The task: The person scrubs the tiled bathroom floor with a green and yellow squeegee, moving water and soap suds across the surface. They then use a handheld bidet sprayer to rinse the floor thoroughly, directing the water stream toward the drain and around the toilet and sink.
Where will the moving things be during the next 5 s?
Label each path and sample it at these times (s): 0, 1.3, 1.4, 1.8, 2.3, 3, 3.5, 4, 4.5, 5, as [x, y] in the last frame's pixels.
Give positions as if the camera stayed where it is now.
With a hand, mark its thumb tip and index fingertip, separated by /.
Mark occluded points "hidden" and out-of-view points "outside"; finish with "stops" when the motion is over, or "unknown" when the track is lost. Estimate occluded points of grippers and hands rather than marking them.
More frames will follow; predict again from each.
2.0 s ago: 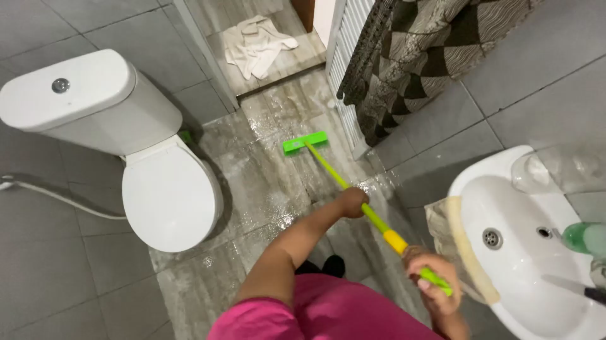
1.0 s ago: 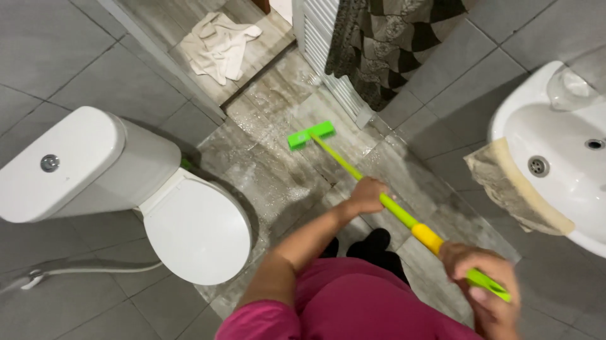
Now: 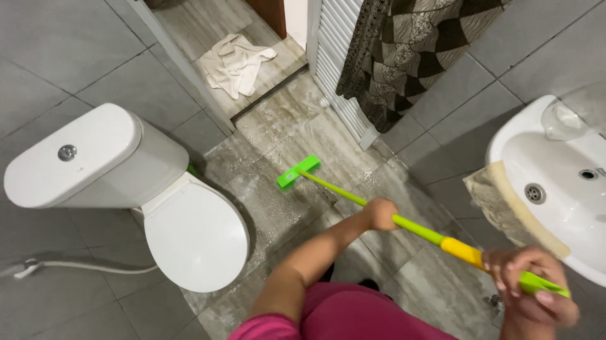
green and yellow long-handled floor squeegee brush: [401, 221] [426, 253] [452, 270] [460, 263] [475, 284] [470, 291] [403, 272] [401, 316] [336, 334] outside
left hand: [398, 226]/[390, 219] [405, 242]/[403, 236] [430, 261]/[426, 256] [439, 255]/[437, 253] [456, 274]/[451, 269] [467, 284]/[449, 275] [392, 254]/[388, 250] [400, 300]/[394, 294] [343, 302]/[334, 301] outside
right hand: [539, 296]/[513, 272] outside/[508, 335] outside outside outside outside outside outside outside outside

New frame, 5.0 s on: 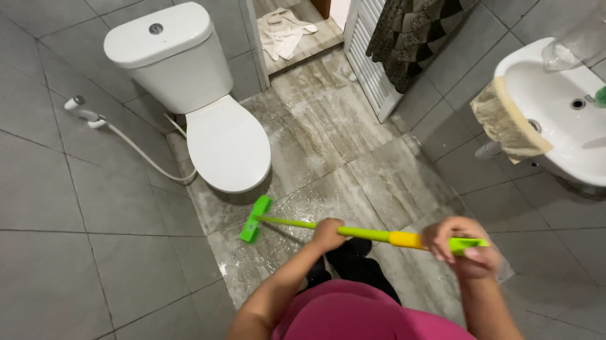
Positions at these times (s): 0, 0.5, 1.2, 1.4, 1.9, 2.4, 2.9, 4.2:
green and yellow long-handled floor squeegee brush: [347, 231] [327, 230] [332, 232] [372, 218] [377, 211] [391, 207] [401, 178] [392, 105]
left hand: [347, 235]/[342, 233] [323, 232]/[320, 231] [326, 234]/[323, 234] [366, 220]/[362, 219] [369, 215]/[363, 213] [378, 212]/[377, 210] [394, 187]/[390, 178] [393, 129]/[388, 128]
right hand: [471, 252]/[442, 241] [427, 229]/[405, 231] [426, 223]/[413, 224] [488, 203]/[470, 206] [488, 187]/[472, 188] [503, 182]/[491, 186] [467, 200]/[453, 198] [433, 100]/[424, 103]

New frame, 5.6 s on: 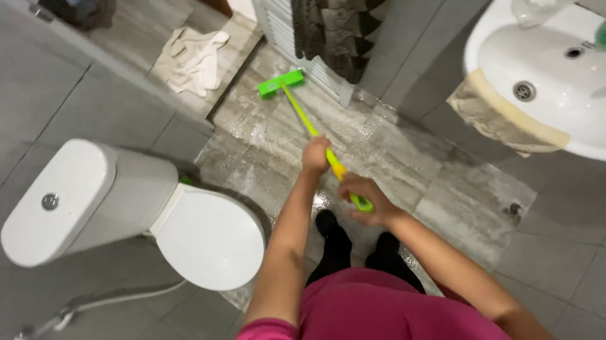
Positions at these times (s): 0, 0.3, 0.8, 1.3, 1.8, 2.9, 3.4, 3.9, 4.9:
green and yellow long-handled floor squeegee brush: [330, 157] [390, 198] [398, 189] [445, 199] [510, 237] [509, 240] [478, 233] [459, 263] [449, 287]
left hand: [331, 149]/[329, 143] [400, 203]/[381, 199] [394, 188]/[382, 187] [425, 201]/[429, 200] [486, 239]/[475, 233] [484, 247]/[482, 239] [447, 243]/[454, 243] [437, 279]/[428, 257] [429, 283]/[433, 282]
right hand: [350, 213]/[346, 197] [436, 288]/[435, 269] [457, 256]/[448, 244] [509, 267]/[498, 256] outside [539, 293]/[534, 292] [483, 262]/[483, 269] [462, 305]/[457, 308] [425, 319]/[427, 323]

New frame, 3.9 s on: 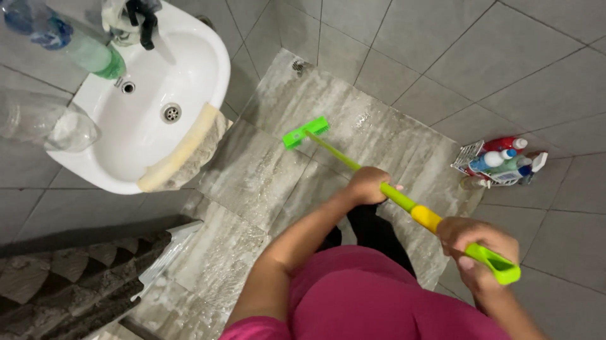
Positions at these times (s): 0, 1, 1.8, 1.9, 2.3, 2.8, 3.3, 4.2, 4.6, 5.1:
green and yellow long-handled floor squeegee brush: [388, 191] [405, 178] [501, 214] [496, 214] [554, 269] [521, 219] [474, 201] [398, 194] [401, 207] [393, 261]
left hand: [399, 188]/[376, 190] [398, 177]/[396, 173] [476, 213]/[468, 208] [469, 214]/[463, 209] [516, 274]/[510, 263] [486, 218]/[488, 211] [453, 198]/[448, 190] [387, 197]/[386, 190] [388, 208]/[391, 203] [379, 248]/[383, 247]
right hand: [451, 255]/[450, 248] [450, 234]/[453, 229] [585, 302]/[583, 292] [578, 301]/[580, 295] outside outside [595, 282]/[580, 269] [500, 260]/[490, 248] [469, 286]/[464, 279] outside

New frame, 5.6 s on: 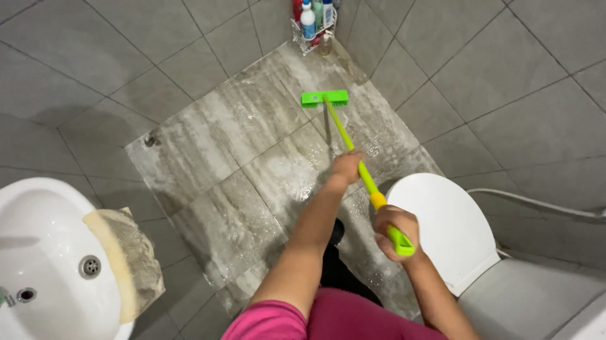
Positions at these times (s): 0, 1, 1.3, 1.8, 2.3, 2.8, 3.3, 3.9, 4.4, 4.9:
green and yellow long-handled floor squeegee brush: [364, 171] [386, 319] outside outside outside outside outside outside outside outside
left hand: [361, 166]/[362, 154] [397, 294]/[382, 290] [410, 327]/[399, 324] [379, 311]/[375, 309] [361, 312]/[359, 313] outside outside outside outside [379, 338]/[369, 337]
right hand: [377, 235]/[379, 227] outside outside outside outside outside outside outside outside outside

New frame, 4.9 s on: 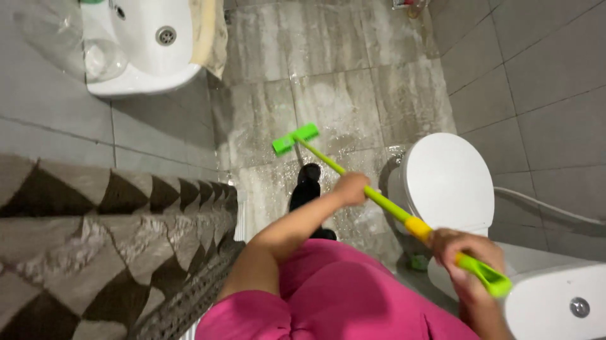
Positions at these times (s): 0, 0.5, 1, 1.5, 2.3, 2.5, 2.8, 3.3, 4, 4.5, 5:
green and yellow long-handled floor squeegee brush: [372, 194] [338, 110] [361, 70] [382, 38] outside outside outside outside outside outside outside
left hand: [373, 193]/[364, 192] [344, 119]/[336, 118] [373, 93]/[360, 98] [384, 68]/[372, 70] [418, 25]/[410, 24] [475, 22]/[470, 24] [452, 5]/[443, 5] [486, 31]/[489, 25] [466, 16]/[467, 14] outside outside
right hand: [451, 269]/[449, 261] [374, 145]/[377, 143] [435, 77]/[427, 81] [450, 35]/[448, 37] outside outside outside outside outside outside outside

